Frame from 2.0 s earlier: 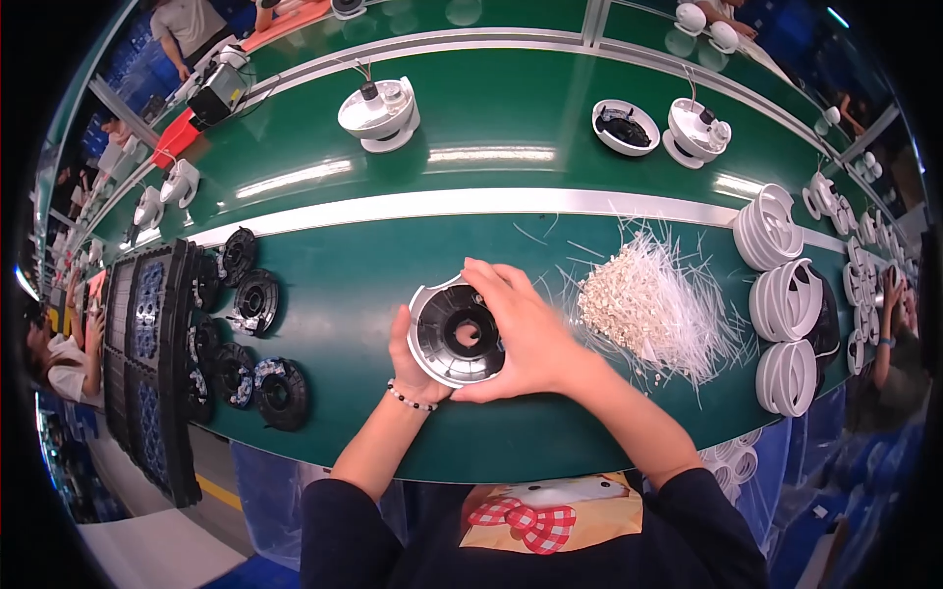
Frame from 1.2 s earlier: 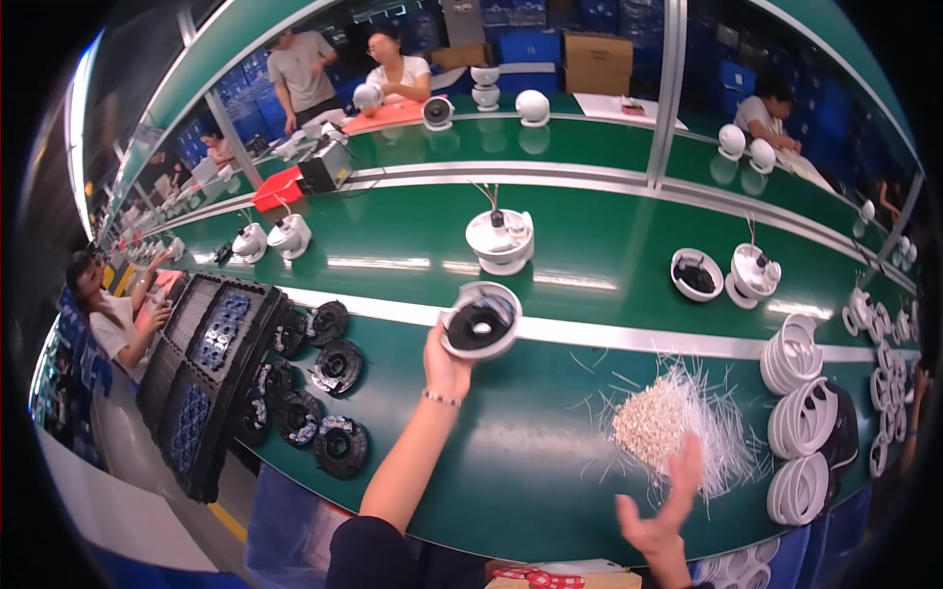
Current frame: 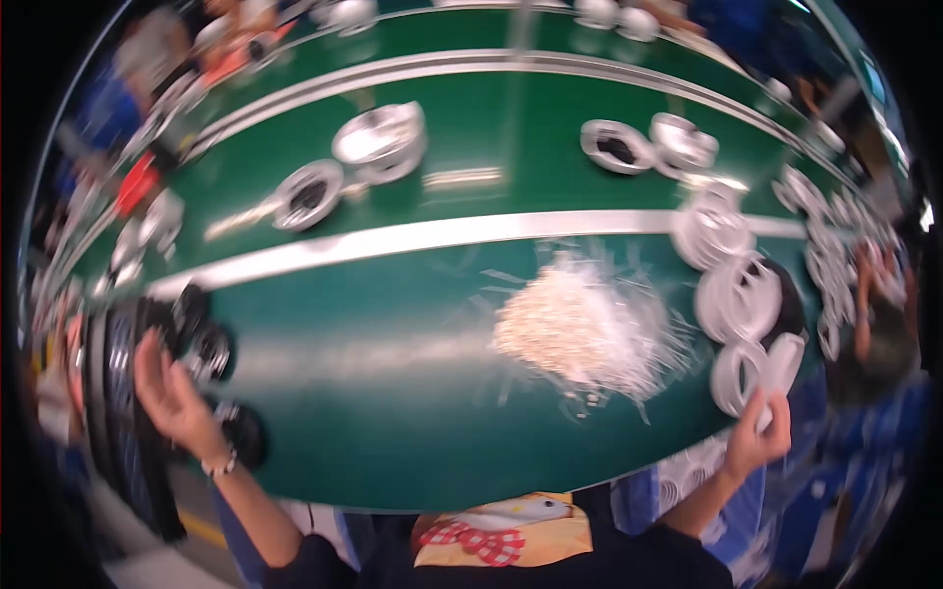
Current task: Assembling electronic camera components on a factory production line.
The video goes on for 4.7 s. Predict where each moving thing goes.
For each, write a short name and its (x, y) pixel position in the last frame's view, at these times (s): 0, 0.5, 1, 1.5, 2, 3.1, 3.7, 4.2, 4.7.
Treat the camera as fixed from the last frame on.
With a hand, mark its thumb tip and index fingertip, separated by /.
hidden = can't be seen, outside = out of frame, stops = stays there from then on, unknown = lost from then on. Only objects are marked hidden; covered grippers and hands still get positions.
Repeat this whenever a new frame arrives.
white plastic ring: (779, 375) (448, 430) (460, 438) (462, 401) (455, 362) (429, 372) (423, 382) (459, 357) (392, 185)
black disc with circuit board: (240, 434) (247, 423) (308, 390) (352, 379) (459, 363) (428, 372) (426, 381) (459, 358) (391, 186)
left hand: (170, 365)/(141, 343) (292, 448)/(272, 431) (309, 411)/(302, 396) (341, 370)/(323, 342) (410, 371)/(449, 344) (375, 340)/(426, 326) (354, 346)/(436, 336) (377, 351)/(424, 315) (345, 176)/(369, 174)
right hand: (758, 390)/(768, 389) (455, 474)/(455, 463) (483, 487)/(456, 390) (465, 444)/(487, 339) (443, 410)/(499, 306) (424, 435)/(460, 318) (436, 441)/(433, 324) (409, 425)/(469, 331) (731, 401)/(755, 386)

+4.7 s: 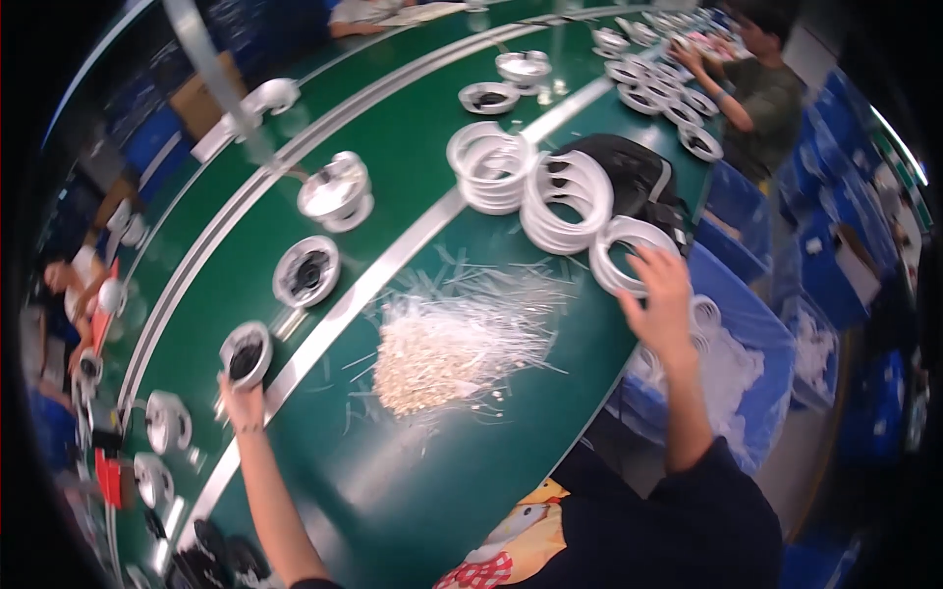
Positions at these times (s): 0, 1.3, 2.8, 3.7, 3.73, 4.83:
white plastic ring: (246, 355) (408, 175) stops
black disc with circuit board: (246, 356) (407, 176) stops
white plastic ring: (635, 256) (412, 491) (347, 477) (345, 476) (344, 474) (353, 484)
black disc with circuit board: (246, 557) (303, 509) (338, 491) (339, 487) (338, 485) (349, 488)
left hand: (220, 370)/(233, 354) (299, 490)/(267, 474) (317, 481)/(339, 449) (319, 477)/(330, 442) (318, 476)/(329, 441) (319, 496)/(346, 452)
right hand: (625, 290)/(635, 260) (459, 534)/(381, 496) (390, 525)/(339, 421) (379, 499)/(337, 433) (379, 498)/(337, 431) (379, 521)/(341, 438)

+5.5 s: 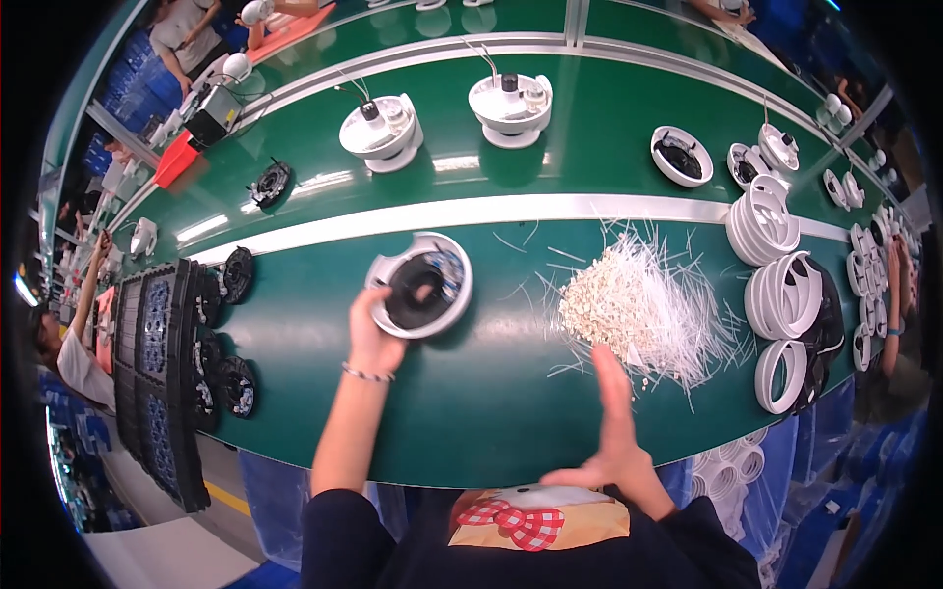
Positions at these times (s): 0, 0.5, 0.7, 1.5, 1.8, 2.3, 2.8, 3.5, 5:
white plastic ring: (420, 286) (363, 166) (379, 156) stops
black disc with circuit board: (421, 289) (361, 166) (379, 156) stops
white plastic ring: (784, 375) (784, 375) (787, 370) (721, 337) (505, 388) (492, 407) (509, 307) (489, 316) (449, 307)
black disc with circuit board: (270, 183) (270, 183) (270, 183) (270, 183) (318, 164) (336, 169) (383, 254) (490, 330) (439, 314)
left hand: (386, 284)/(405, 262) (314, 160)/(320, 165) (309, 169)/(293, 170) (300, 176)/(281, 165) (322, 166)/(311, 149) (351, 166)/(330, 145) (372, 251)/(365, 235) (440, 288)/(488, 279) (398, 315)/(453, 274)
right hand: (541, 473)/(607, 364) (762, 398)/(789, 388) (764, 390)/(775, 385) (700, 414)/(719, 405) (523, 448)/(528, 443) (509, 441)/(496, 381) (486, 372)/(553, 260) (471, 376)/(532, 266) (432, 374)/(491, 251)

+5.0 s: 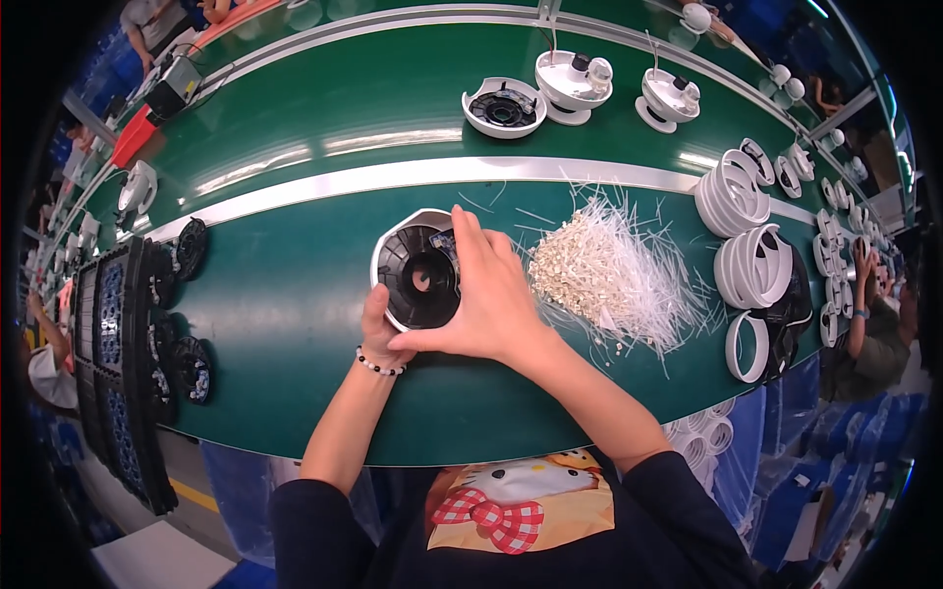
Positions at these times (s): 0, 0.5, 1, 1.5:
white plastic ring: (423, 271) (379, 260) (386, 239) (388, 122)
black disc with circuit board: (423, 275) (378, 266) (387, 244) (388, 122)
left hand: (369, 281)/(424, 236) (328, 289)/(366, 231) (326, 237)/(361, 204) (351, 119)/(341, 123)
right hand: (406, 343)/(466, 211) (350, 323)/(430, 205) (375, 333)/(429, 222) outside

